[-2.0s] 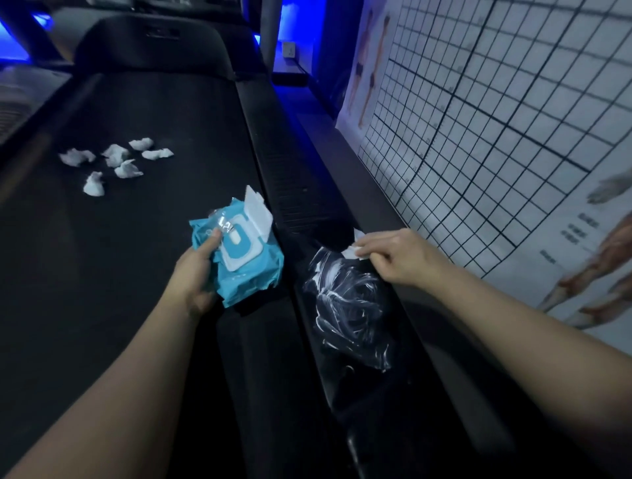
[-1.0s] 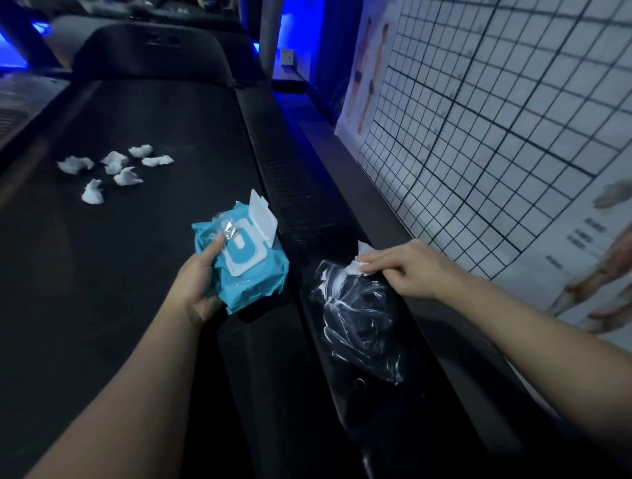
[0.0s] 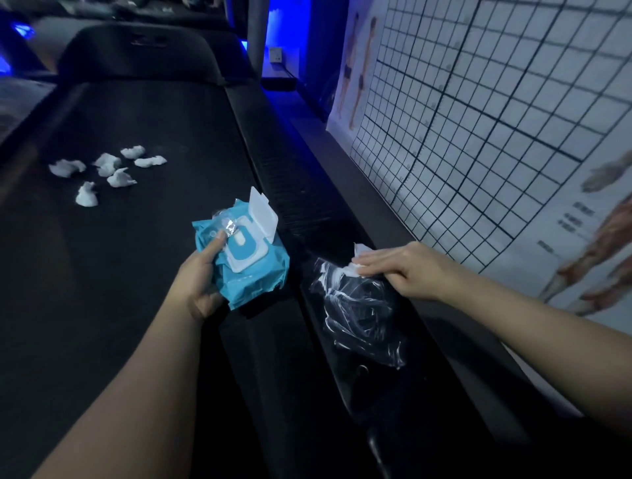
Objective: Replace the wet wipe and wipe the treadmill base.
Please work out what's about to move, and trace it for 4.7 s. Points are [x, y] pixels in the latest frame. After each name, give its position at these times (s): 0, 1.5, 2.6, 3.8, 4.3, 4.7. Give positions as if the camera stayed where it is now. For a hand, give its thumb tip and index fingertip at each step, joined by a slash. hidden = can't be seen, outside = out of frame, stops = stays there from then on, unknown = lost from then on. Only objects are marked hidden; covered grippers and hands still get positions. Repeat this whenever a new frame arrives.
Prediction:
crumpled white wet wipe: [357, 262] [330, 252] [317, 252] [327, 265] [337, 287] [324, 254]
left hand: [230, 234]/[243, 235] [218, 237]/[226, 236] [226, 234]/[233, 234] stops
right hand: [390, 272]/[356, 271] [343, 247]/[313, 253] [338, 254]/[326, 257] [334, 264]/[322, 257] [341, 286]/[330, 288] [331, 250]/[320, 250]

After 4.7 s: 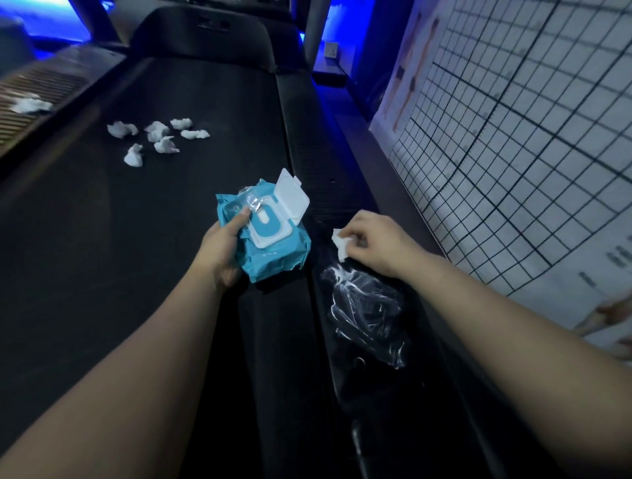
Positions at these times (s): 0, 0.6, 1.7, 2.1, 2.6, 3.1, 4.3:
crumpled white wet wipe: [343, 244] [366, 247] [340, 223] [334, 271] [400, 251] [401, 330] [411, 339]
left hand: [253, 213]/[256, 213] [250, 211]/[255, 211] [250, 210]/[258, 212] [250, 209]/[260, 211] [251, 209]/[261, 210] [250, 212]/[259, 214] [264, 220]/[279, 230]
right hand: [349, 241]/[338, 240] [370, 237]/[356, 236] [350, 217]/[335, 213] [344, 268]/[329, 270] [409, 249]/[394, 242] [414, 331]/[396, 331] [406, 327]/[405, 324]

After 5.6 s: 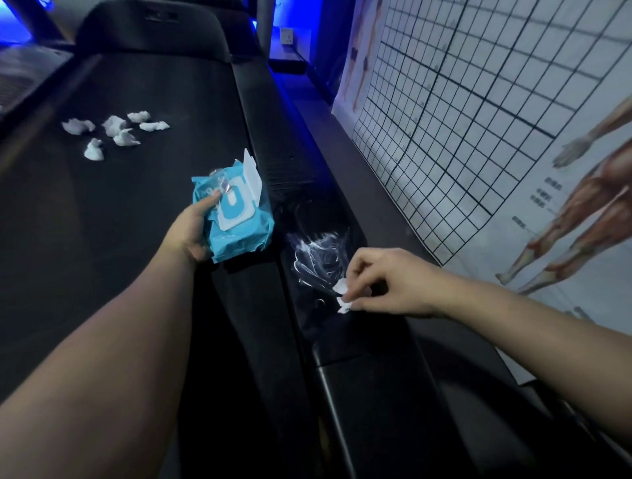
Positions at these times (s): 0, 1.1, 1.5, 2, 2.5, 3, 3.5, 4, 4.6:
crumpled white wet wipe: [344, 295] [370, 290] [365, 240] [362, 260] [343, 222] [359, 270] [348, 205] [350, 210] [343, 257]
right hand: [352, 305]/[343, 301] [373, 299]/[369, 296] [367, 243]/[363, 241] [364, 268]/[363, 262] [351, 221]/[346, 217] [362, 279]/[353, 275] [352, 201]/[349, 196] [354, 205]/[348, 203] [343, 258]/[336, 254]

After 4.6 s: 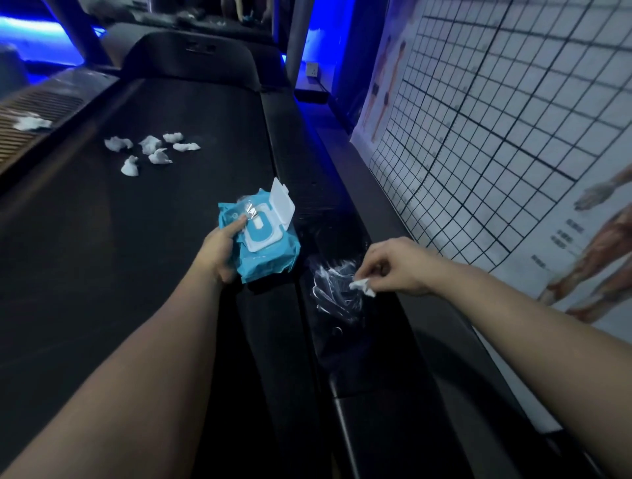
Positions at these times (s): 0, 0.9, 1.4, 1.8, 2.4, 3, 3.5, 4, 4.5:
crumpled white wet wipe: [362, 286] [354, 285] [350, 248] [344, 282] [362, 283] [339, 318] [332, 245] [347, 312] [332, 251]
right hand: [362, 287]/[355, 282] [360, 275]/[346, 278] [361, 239]/[347, 238] [353, 277]/[338, 277] [370, 275]/[358, 273] [348, 314]/[344, 307] [338, 240]/[326, 239] [352, 305]/[333, 310] [336, 248]/[327, 243]

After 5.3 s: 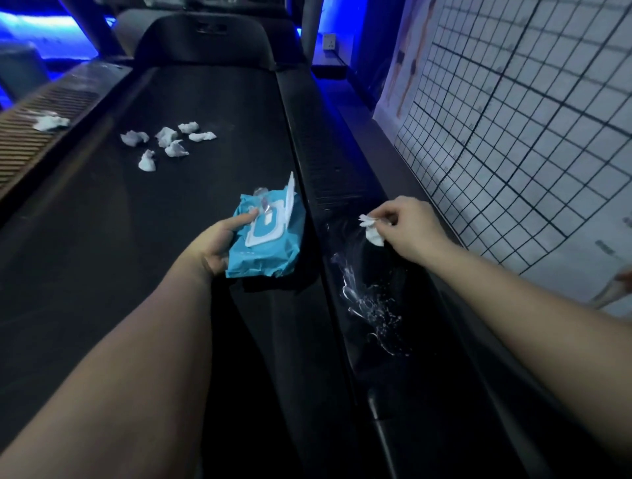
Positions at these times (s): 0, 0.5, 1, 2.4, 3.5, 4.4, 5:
crumpled white wet wipe: [372, 230] [341, 270] [368, 304] [381, 325] [391, 335] [382, 319] [364, 263]
right hand: [379, 218]/[369, 216] [345, 262]/[330, 267] [369, 295]/[355, 300] [386, 324]/[367, 325] [395, 335]/[403, 324] [384, 317]/[386, 310] [360, 265]/[371, 256]

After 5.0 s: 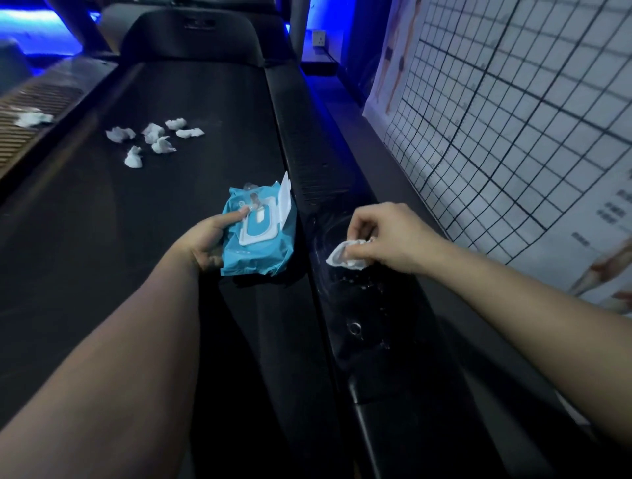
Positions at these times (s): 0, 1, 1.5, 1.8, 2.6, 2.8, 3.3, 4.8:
teal wet wipe pack: [260, 229] [259, 230] [260, 232] [258, 229] [258, 228] [251, 223] [122, 210] [251, 229]
crumpled white wet wipe: [348, 255] [326, 291] [345, 227] [324, 265] [344, 207] [325, 214] [149, 124] [135, 125]
left hand: [249, 215]/[263, 227] [249, 214]/[262, 224] [249, 215]/[262, 227] [248, 212]/[262, 222] [246, 211]/[262, 219] [237, 207]/[253, 213] [106, 195]/[131, 194] [240, 200]/[252, 203]
right hand: [343, 257]/[354, 247] [330, 294]/[333, 284] [342, 230]/[358, 225] [332, 268]/[337, 258] [346, 209]/[353, 202] [333, 217]/[332, 211] [171, 142]/[191, 118] [244, 199]/[246, 211]

